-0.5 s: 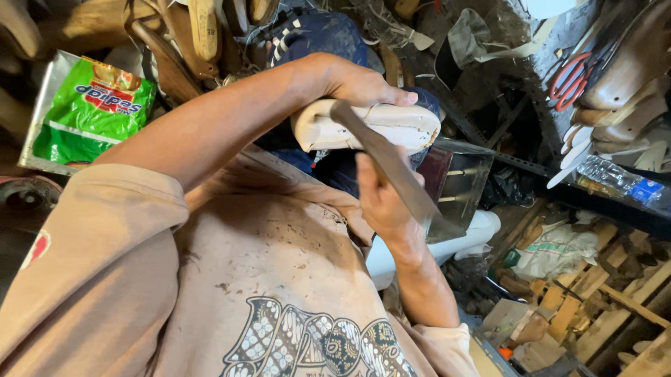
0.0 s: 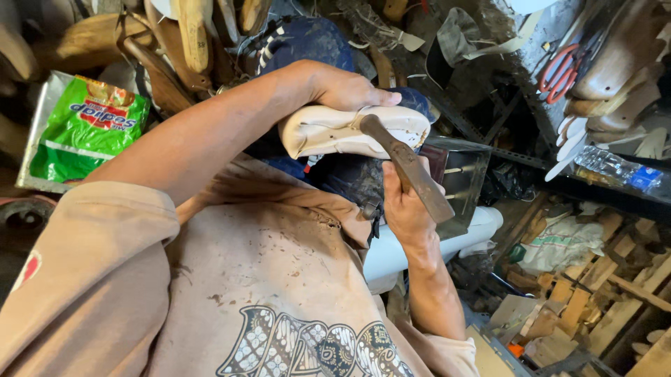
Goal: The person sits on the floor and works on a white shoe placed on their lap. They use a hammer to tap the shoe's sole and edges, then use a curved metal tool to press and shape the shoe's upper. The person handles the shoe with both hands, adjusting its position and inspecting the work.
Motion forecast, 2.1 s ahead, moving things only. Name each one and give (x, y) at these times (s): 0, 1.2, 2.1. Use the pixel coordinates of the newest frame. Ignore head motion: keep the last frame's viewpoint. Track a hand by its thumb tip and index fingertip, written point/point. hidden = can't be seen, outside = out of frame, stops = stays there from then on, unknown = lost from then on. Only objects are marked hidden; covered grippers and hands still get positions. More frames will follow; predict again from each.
white shoe on a last: (354, 131) (399, 141) (398, 145)
metal cobbler's hammer: (409, 168) (473, 202) (469, 185)
left hand: (400, 99)/(375, 117) (381, 180)/(377, 112) (378, 175)/(374, 119)
right hand: (386, 167)/(396, 157) (462, 207)/(453, 196) (457, 177)/(456, 168)

